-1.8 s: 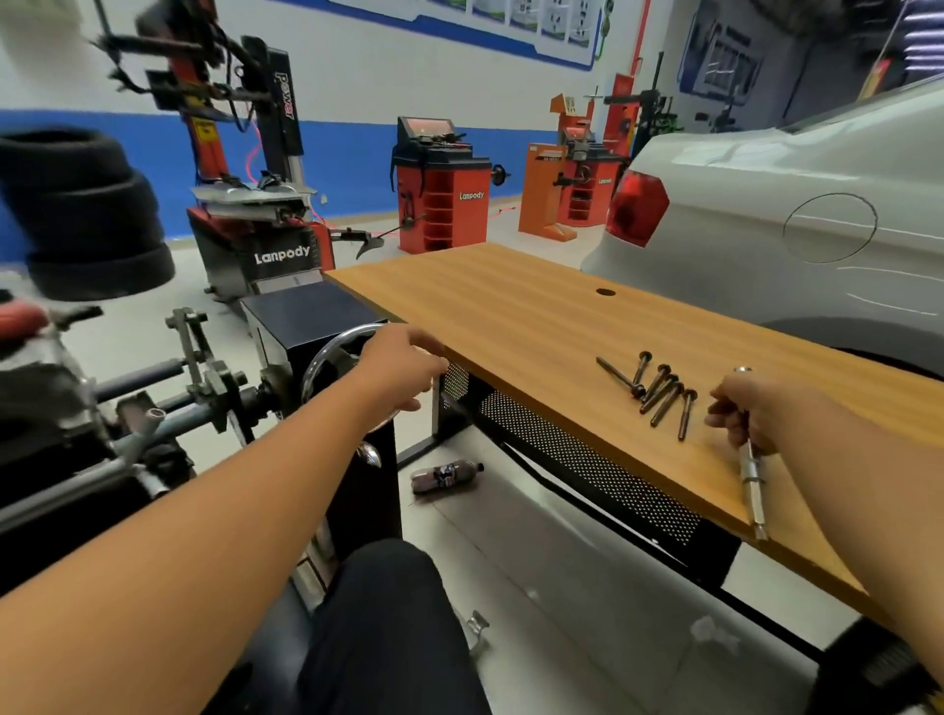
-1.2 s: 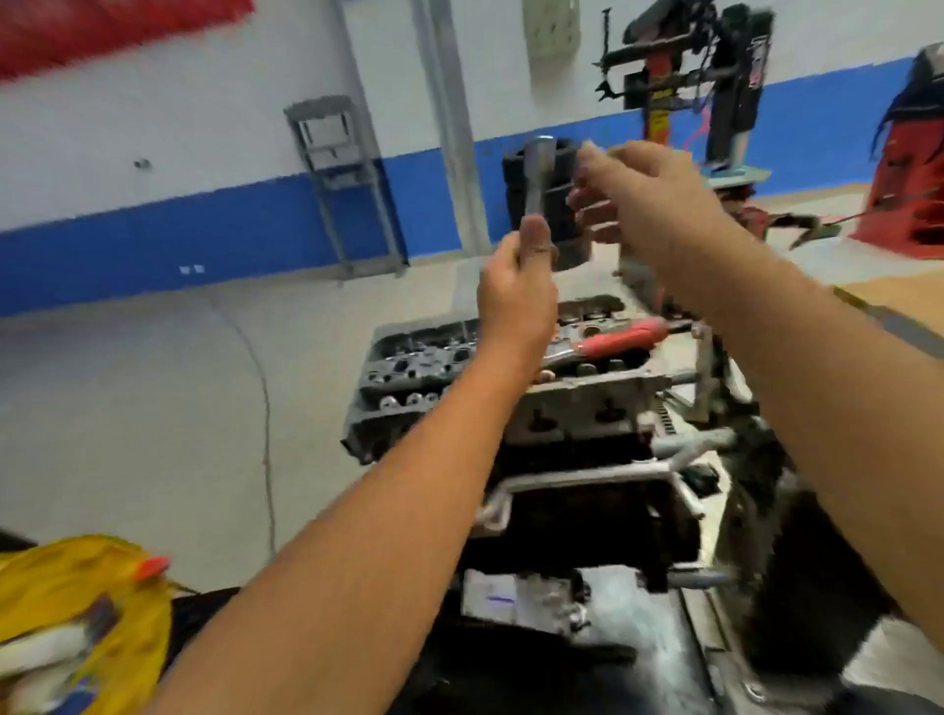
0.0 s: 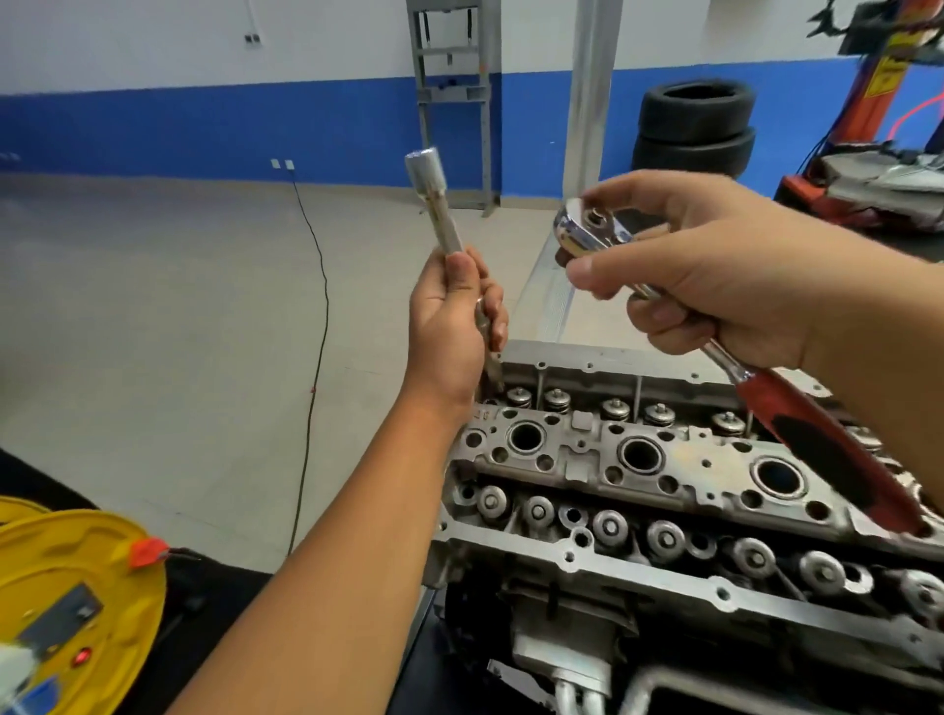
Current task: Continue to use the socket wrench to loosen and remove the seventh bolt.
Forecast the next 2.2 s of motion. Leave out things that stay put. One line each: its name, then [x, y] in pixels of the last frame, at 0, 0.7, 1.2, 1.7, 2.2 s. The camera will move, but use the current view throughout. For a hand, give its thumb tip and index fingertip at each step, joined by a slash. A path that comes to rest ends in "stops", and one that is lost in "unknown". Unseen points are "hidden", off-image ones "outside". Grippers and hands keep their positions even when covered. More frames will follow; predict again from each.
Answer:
silver socket extension bar with bit: [456, 262] [470, 270] [470, 293] [486, 296] [488, 298]
ratchet wrench with red and black handle: [745, 379] [659, 247] [666, 272] [715, 214] [750, 186]
left hand: [463, 248]/[487, 276] [482, 273]/[499, 301] [491, 270]/[500, 305] [503, 285]/[509, 320] [508, 285]/[509, 319]
right hand: [569, 278]/[565, 208] [474, 128]/[487, 83] [441, 165]/[458, 119] [449, 121]/[464, 89] [456, 131]/[467, 98]

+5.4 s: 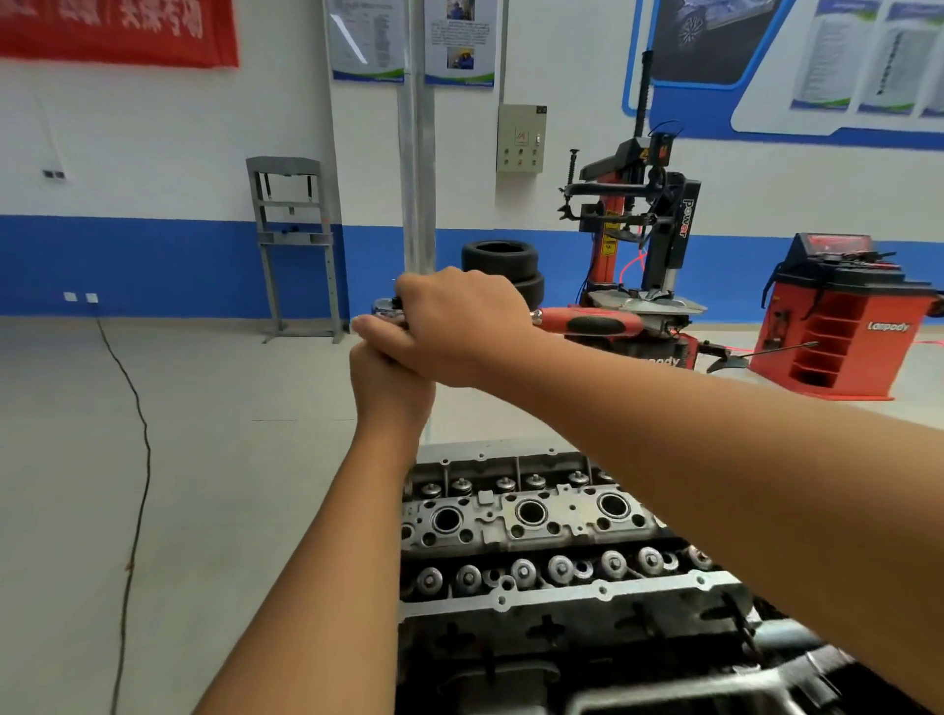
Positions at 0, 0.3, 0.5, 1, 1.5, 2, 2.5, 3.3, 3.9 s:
silver socket extension bar with bit: hidden [406, 429] [399, 427] [402, 409] [407, 407] [405, 404] [399, 408] [397, 409] [385, 412]
ratchet wrench with red and black handle: [531, 318] [558, 325] [542, 315] [505, 313] [539, 164] [575, 477] [612, 478] stops
right hand: [357, 312]/[417, 316] [403, 324]/[414, 300] [383, 323]/[379, 290] [410, 334]/[417, 312] [469, 161]/[481, 152] [504, 481]/[476, 450] [392, 346]/[392, 361] [373, 378]/[366, 394] [376, 372]/[359, 396]

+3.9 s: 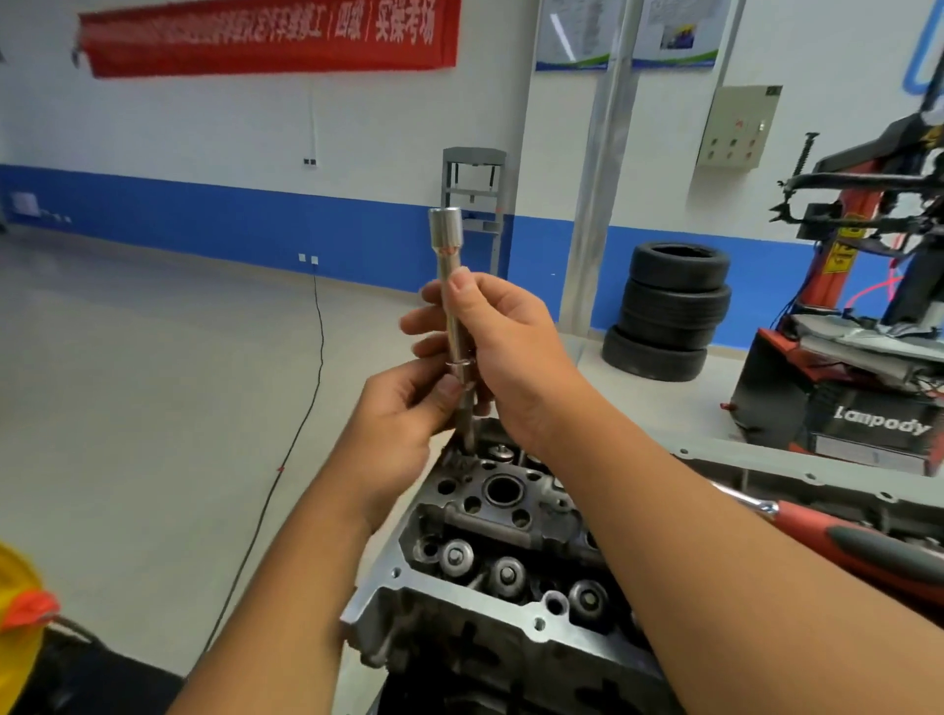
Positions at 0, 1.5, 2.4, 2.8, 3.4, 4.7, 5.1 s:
left hand: [460, 371]/[482, 365] [467, 367]/[470, 349] [466, 362]/[468, 335] [465, 361]/[466, 333] [448, 351]/[479, 335] [459, 359]/[468, 329] [456, 354]/[472, 333]
right hand: [452, 273]/[428, 301] [441, 279]/[447, 292] [439, 292]/[438, 303] [442, 292]/[443, 308] [453, 275]/[429, 308] stops

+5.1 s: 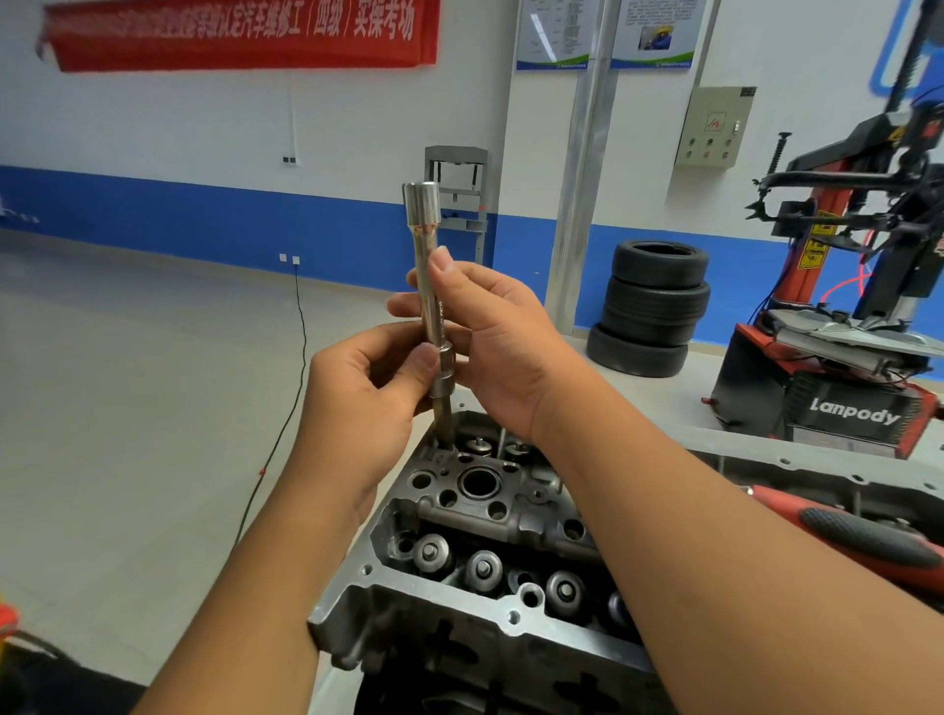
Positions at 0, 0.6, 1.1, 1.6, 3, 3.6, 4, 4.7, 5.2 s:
silver socket extension bar with bit: [434, 314] [438, 314] [446, 320] [448, 319] [440, 317] [446, 313] [456, 313] [443, 312] [440, 311]
left hand: [432, 346]/[447, 323] [441, 362]/[438, 314] [462, 364]/[451, 319] [458, 352]/[466, 315] [452, 354]/[470, 323] [442, 348]/[470, 324] [462, 361]/[469, 340] [444, 364]/[467, 338] [458, 398]/[465, 361]
right hand: [423, 261]/[408, 296] [420, 260]/[412, 292] [417, 272]/[424, 298] [418, 278]/[423, 297] [419, 290]/[443, 278] [426, 273]/[418, 296] [414, 288]/[441, 305] [434, 258]/[424, 298] [433, 255]/[408, 299]

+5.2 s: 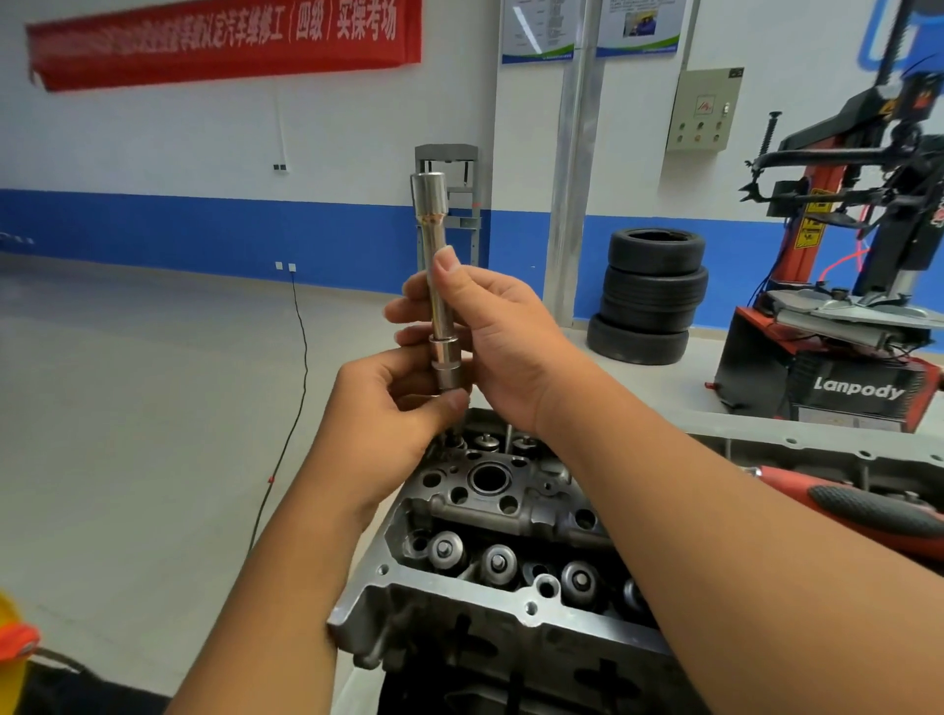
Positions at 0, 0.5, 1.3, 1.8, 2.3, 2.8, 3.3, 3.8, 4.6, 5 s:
left hand: [464, 395]/[468, 358] [462, 398]/[466, 360] [471, 378]/[467, 352] [455, 364]/[471, 363] [441, 360]/[471, 365] [437, 365]/[468, 359] [454, 362]/[464, 350] [465, 366]/[460, 349] [454, 366]/[449, 351] [459, 367]/[456, 347]
right hand: [432, 255]/[409, 300] [424, 261]/[415, 299] [418, 269]/[427, 297] [420, 275]/[424, 300] [427, 274]/[423, 301] [430, 268]/[419, 303] [428, 261]/[407, 294] [422, 261]/[425, 291] [419, 267]/[423, 296] [416, 273]/[424, 296]

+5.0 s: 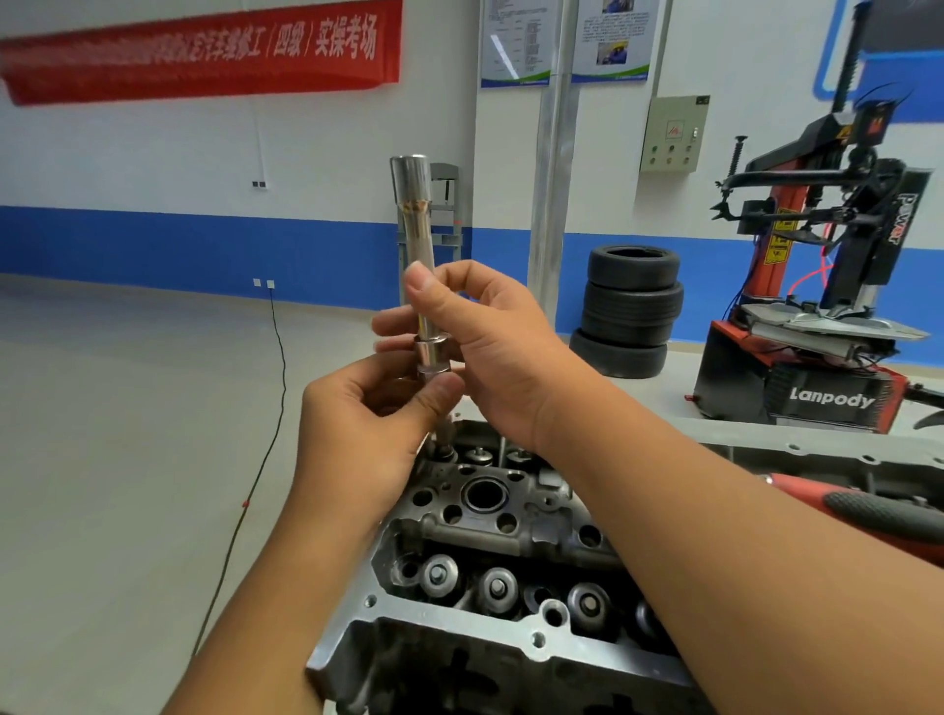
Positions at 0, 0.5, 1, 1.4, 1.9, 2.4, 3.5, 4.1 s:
left hand: [450, 375]/[447, 354] [441, 366]/[454, 353] [420, 367]/[457, 358] [434, 379]/[450, 350] [457, 409]/[443, 378] [454, 397]/[452, 363] [458, 400]/[451, 371] [443, 406]/[461, 374]
right hand: [404, 275]/[412, 300] [409, 278]/[411, 300] [417, 265]/[390, 304] [417, 258]/[389, 300] [394, 268]/[399, 309] [400, 274]/[417, 297] [411, 264]/[402, 309] [403, 278]/[405, 310]

